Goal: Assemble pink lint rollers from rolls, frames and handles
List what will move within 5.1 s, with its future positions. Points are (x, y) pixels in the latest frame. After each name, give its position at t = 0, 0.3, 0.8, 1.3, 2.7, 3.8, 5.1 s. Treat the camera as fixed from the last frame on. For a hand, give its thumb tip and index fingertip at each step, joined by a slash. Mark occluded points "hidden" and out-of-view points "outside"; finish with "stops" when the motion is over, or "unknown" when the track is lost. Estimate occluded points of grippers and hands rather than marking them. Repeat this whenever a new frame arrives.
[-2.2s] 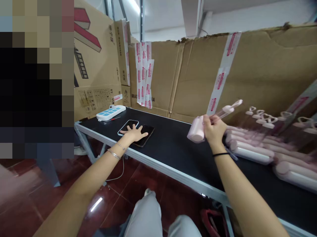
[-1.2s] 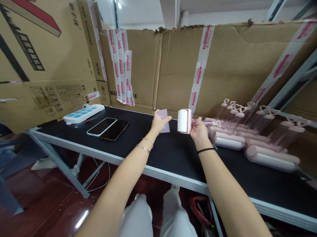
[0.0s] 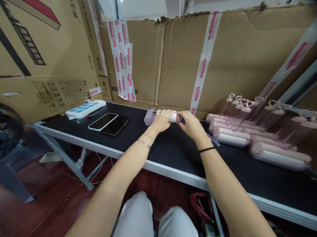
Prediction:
pink lint roller frame with heart handle: hidden hidden hidden hidden (171, 123) (167, 118) (167, 118)
white lint roll: (173, 118) (172, 123) (177, 124) (180, 123) (159, 117) (188, 112) (188, 112)
pink round end cap: hidden hidden hidden hidden (159, 123) (179, 112) hidden
left hand: (232, 120)/(237, 112) (231, 125)/(235, 120) (230, 124)/(235, 120) (230, 125)/(235, 121) (218, 109)/(217, 111) (235, 122)/(238, 113) (234, 125)/(240, 116)
right hand: (240, 120)/(236, 113) (238, 127)/(234, 120) (237, 126)/(233, 122) (238, 126)/(234, 121) (242, 128)/(234, 123) (255, 109)/(251, 109) (250, 109)/(249, 106)

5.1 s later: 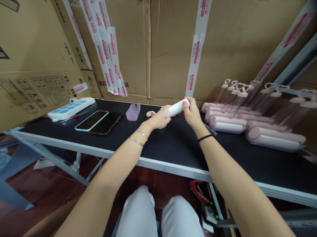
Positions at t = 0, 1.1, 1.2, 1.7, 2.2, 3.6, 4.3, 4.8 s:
white lint roll: (177, 108) (178, 111) (178, 111) (177, 111) (179, 111) (172, 122) (153, 93) (161, 108)
pink round end cap: (187, 103) (188, 104) (188, 104) (188, 104) (190, 104) hidden (163, 129) (163, 129)
thin screwdriver with clear handle: (212, 131) (212, 131) (212, 131) (212, 131) hidden hidden (198, 125) (195, 126)
left hand: (229, 117)/(234, 108) (230, 119)/(235, 109) (230, 120)/(235, 109) (230, 119)/(235, 107) (233, 120)/(237, 106) (230, 121)/(235, 113) (225, 97)/(223, 95) (234, 104)/(231, 104)
right hand: (244, 99)/(243, 97) (244, 99)/(243, 98) (245, 99)/(244, 98) (246, 99)/(245, 97) (249, 99)/(247, 97) (235, 126)/(232, 117) (256, 123)/(257, 125) (255, 122)/(255, 121)

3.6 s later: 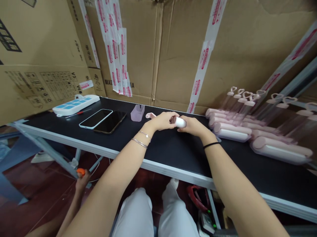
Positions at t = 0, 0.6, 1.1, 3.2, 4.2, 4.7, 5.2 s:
pink lint roller frame with heart handle: (151, 116) (151, 116) (151, 116) (151, 116) (155, 113) (186, 103) hidden
white lint roll: (179, 122) (162, 91) (168, 106) (186, 120) (173, 127) stops
thin screwdriver with clear handle: hidden (202, 126) (198, 127) (204, 128) (183, 133) (197, 102) (205, 101)
left hand: (236, 125)/(240, 117) (232, 101)/(230, 98) (241, 108)/(237, 108) (249, 124)/(239, 120) (217, 116)/(212, 111) (233, 112)/(235, 108) (248, 114)/(247, 111)
right hand: (239, 130)/(237, 121) (260, 128)/(261, 130) (260, 127)/(259, 126) (261, 112)/(261, 113) (239, 125)/(250, 122) (255, 107)/(252, 109) (252, 107)/(258, 109)

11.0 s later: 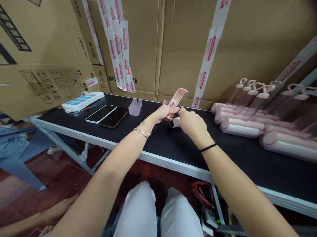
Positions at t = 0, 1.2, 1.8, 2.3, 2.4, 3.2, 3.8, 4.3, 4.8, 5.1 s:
pink lint roller frame with heart handle: (174, 102) (174, 108) (171, 110) (167, 109) (168, 109) (174, 113) (173, 113) (172, 110) (178, 116) (179, 115)
thin screwdriver with clear handle: (179, 110) (180, 115) (176, 117) (173, 117) (174, 117) (179, 119) (178, 118) (178, 117) (194, 108) (193, 111)
left hand: (243, 106)/(235, 110) (242, 112)/(232, 115) (239, 113)/(230, 115) (237, 111)/(230, 114) (238, 112)/(229, 114) (240, 115)/(230, 117) (240, 114)/(232, 117) (238, 109)/(231, 115) (239, 118)/(232, 122) (239, 116)/(238, 114)
right hand: (241, 112)/(241, 114) (242, 113)/(243, 117) (241, 116)/(239, 117) (237, 114)/(238, 115) (238, 114)/(238, 116) (240, 115)/(241, 118) (240, 117)/(240, 118) (239, 113)/(240, 116) (246, 105)/(246, 106) (244, 107)/(245, 112)

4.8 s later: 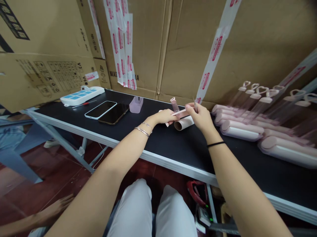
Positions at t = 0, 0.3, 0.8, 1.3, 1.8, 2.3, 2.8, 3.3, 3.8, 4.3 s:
pink lint roller frame with heart handle: (178, 113) (179, 112) (170, 120) (164, 122) (163, 121) (174, 114) (178, 100) (178, 101) (179, 102) (182, 104)
thin screwdriver with clear handle: (195, 105) (194, 108) (193, 113) (188, 112) (185, 111) (200, 105) (192, 107) (184, 108) (186, 109) (188, 109)
left hand: (240, 118)/(232, 122) (239, 116)/(239, 114) (230, 89)/(233, 94) (218, 83)/(222, 95) (217, 84)/(217, 97) (238, 92)/(240, 100) (242, 101)/(240, 110) (241, 105)/(242, 110) (240, 106)/(240, 111) (245, 113)/(239, 115)
right hand: (248, 105)/(248, 106) (245, 108)/(246, 112) (241, 112)/(241, 114) (233, 113)/(236, 116) (233, 109)/(236, 114) (249, 104)/(252, 113) unknown

